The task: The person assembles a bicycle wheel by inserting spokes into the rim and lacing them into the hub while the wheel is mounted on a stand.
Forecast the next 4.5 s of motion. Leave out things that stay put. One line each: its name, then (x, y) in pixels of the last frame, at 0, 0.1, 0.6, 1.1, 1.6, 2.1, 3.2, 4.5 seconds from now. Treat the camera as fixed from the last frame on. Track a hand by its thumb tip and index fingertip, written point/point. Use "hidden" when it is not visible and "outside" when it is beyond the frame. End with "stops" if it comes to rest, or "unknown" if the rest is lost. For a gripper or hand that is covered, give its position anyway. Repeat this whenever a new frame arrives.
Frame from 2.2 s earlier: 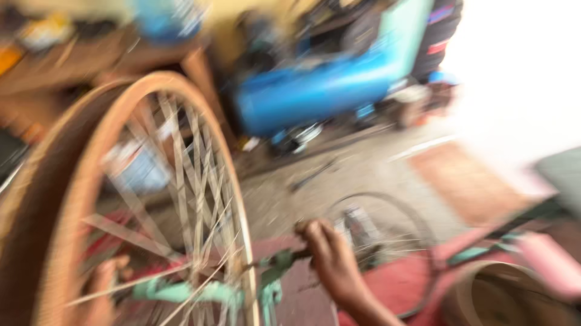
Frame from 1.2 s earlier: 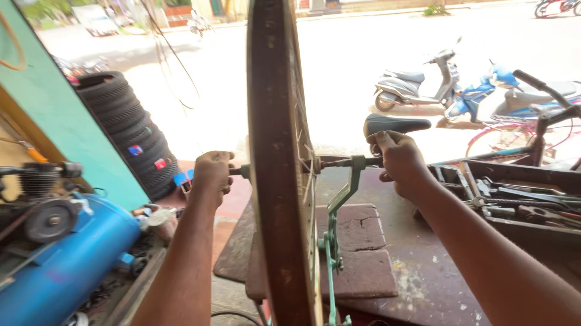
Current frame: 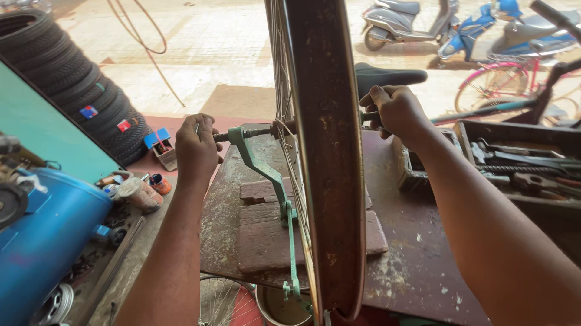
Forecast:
rusty spoked bicycle wheel: (318, 131) (306, 127) (308, 127) (309, 133) (296, 118) (258, 128) (305, 121) (334, 122)
green truing stand with wooden base: (290, 213) (287, 209) (308, 212) (339, 187) (339, 187) (337, 179) (342, 216) (294, 215)
left hand: (207, 119)/(213, 122) (208, 117)/(213, 120) (228, 134)/(209, 134) (461, 176)/(429, 179) (412, 223)/(411, 221) (391, 248)/(378, 240) (307, 291)/(308, 288) (311, 297)/(308, 278)
right hand: (374, 87)/(365, 105) (371, 84)/(362, 102) (363, 67)/(356, 84) (386, 194)/(378, 195) (402, 228)/(385, 218) (398, 225)/(383, 218) (343, 254)/(335, 244) (339, 283)/(339, 271)

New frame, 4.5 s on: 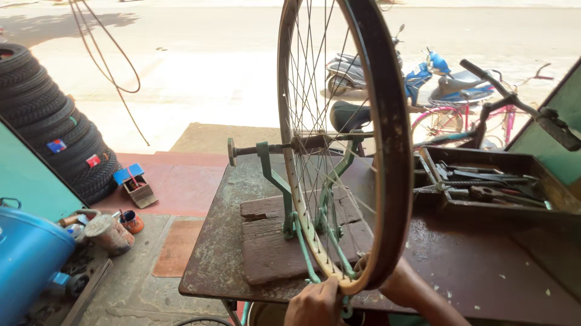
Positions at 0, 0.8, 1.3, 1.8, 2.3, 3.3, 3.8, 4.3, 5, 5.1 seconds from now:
rusty spoked bicycle wheel: (331, 140) (337, 143) (341, 141) (341, 141) (341, 141) (339, 140) (343, 141) (311, 143) (309, 131) (316, 128)
green truing stand with wooden base: (307, 225) (295, 222) (303, 222) (303, 222) (303, 222) (303, 225) (306, 225) (325, 228) (330, 209) (332, 207)
left hand: (339, 295)/(333, 278) (296, 280)/(298, 276) (300, 278)/(300, 274) (304, 282)/(302, 269) (305, 285)/(303, 268) (330, 302)/(324, 278) (337, 315)/(318, 277) (288, 295)/(292, 272) (319, 287)/(300, 260) (322, 277)/(284, 251)
right hand: (360, 280)/(358, 270) (414, 150)/(398, 147) (364, 306)/(366, 294) (353, 294)/(356, 280) (348, 291)/(349, 278) (359, 298)/(358, 285) (340, 303)/(342, 290) (293, 287)/(295, 274) (313, 246)/(303, 236) (316, 243)/(304, 234)

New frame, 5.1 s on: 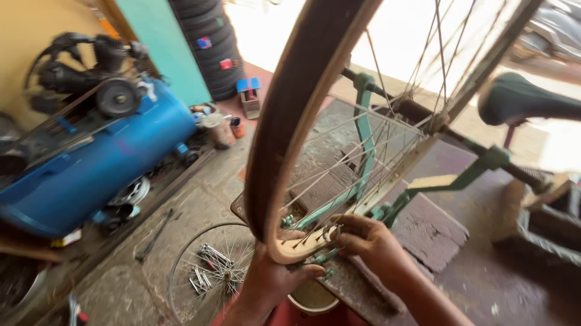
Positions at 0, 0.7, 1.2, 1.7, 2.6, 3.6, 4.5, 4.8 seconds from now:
rusty spoked bicycle wheel: (399, 113) (399, 99) (399, 98) (391, 103) (391, 105) (386, 94) (397, 95) (399, 97)
green truing stand with wooden base: (377, 208) (388, 195) stops
left hand: (322, 274)/(298, 229) (326, 246)/(309, 230) (325, 250)/(309, 235) (323, 254)/(305, 239) (331, 255)/(313, 239) (337, 243)/(315, 231) (335, 252)/(318, 242) (337, 252)/(318, 242)
right hand: (338, 236)/(333, 220) (344, 224)/(337, 215) (334, 223)/(336, 223) (325, 231)/(346, 233) (327, 229)/(341, 228) (332, 218)/(345, 220) (350, 225)/(337, 220) (345, 224)/(332, 221)

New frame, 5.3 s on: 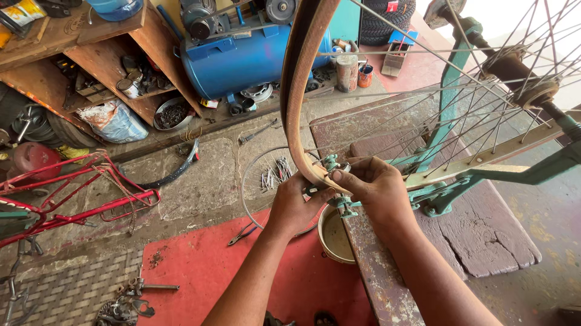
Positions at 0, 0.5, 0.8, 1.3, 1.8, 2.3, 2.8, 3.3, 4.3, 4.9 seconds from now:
rusty spoked bicycle wheel: (490, 74) (495, 74) (495, 71) (490, 71) (493, 71) (498, 73) (502, 70) (507, 72) (502, 68) (507, 69)
small ring-shaped spoke wrench: (341, 169) (338, 171) (338, 168) (338, 168) hidden hidden hidden hidden hidden (360, 168)
right hand: (335, 173)/(344, 169) (343, 174)/(339, 155) (344, 172)/(344, 157) (350, 169)/(345, 158) (336, 165)/(346, 170) (337, 161)/(353, 181) (337, 167)/(351, 175) (368, 169)/(368, 164) (363, 164)/(359, 164) (357, 172)/(359, 173)

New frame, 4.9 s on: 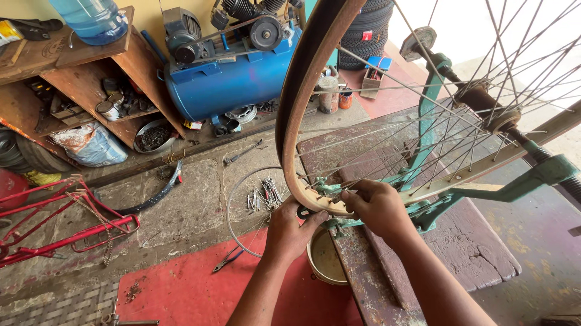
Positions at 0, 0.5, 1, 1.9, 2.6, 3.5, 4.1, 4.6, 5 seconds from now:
small ring-shaped spoke wrench: (346, 190) (340, 189) (354, 197) (352, 199) (351, 201) (377, 202) (343, 197) hidden hidden
right hand: (343, 194)/(345, 194) (338, 186)/(349, 201) (355, 201)/(361, 201) (356, 210)/(357, 192) (353, 208)/(354, 192) (385, 199)/(386, 194) (348, 199)/(347, 190) (333, 196)/(349, 200) (328, 191)/(346, 208)

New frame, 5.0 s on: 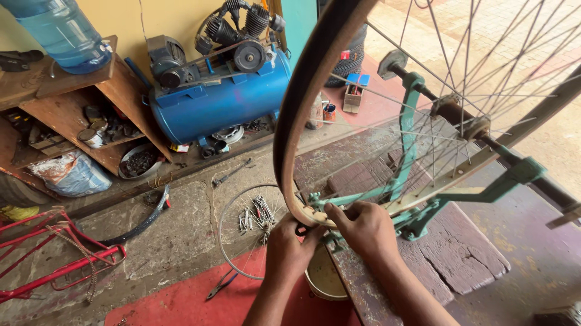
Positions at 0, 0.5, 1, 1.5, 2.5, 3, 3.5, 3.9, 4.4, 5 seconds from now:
small ring-shaped spoke wrench: hidden hidden (337, 215) (343, 214) hidden hidden (377, 219) hidden hidden hidden
left hand: (326, 228)/(314, 217) (328, 228)/(319, 220) (327, 231)/(318, 220) (330, 230)/(319, 220) (328, 231)/(317, 222) (326, 231)/(317, 222) (322, 237)/(315, 216) (308, 165)/(287, 137) (311, 241)/(303, 219) (324, 240)/(311, 216)
right hand: (327, 207)/(345, 223) (330, 211)/(352, 227) (344, 217)/(344, 205) (353, 212)/(349, 209) (329, 213)/(346, 228) (336, 214)/(342, 217) (380, 220)/(374, 212) (347, 254)/(353, 249) (338, 255)/(341, 249) (341, 253)/(342, 250)

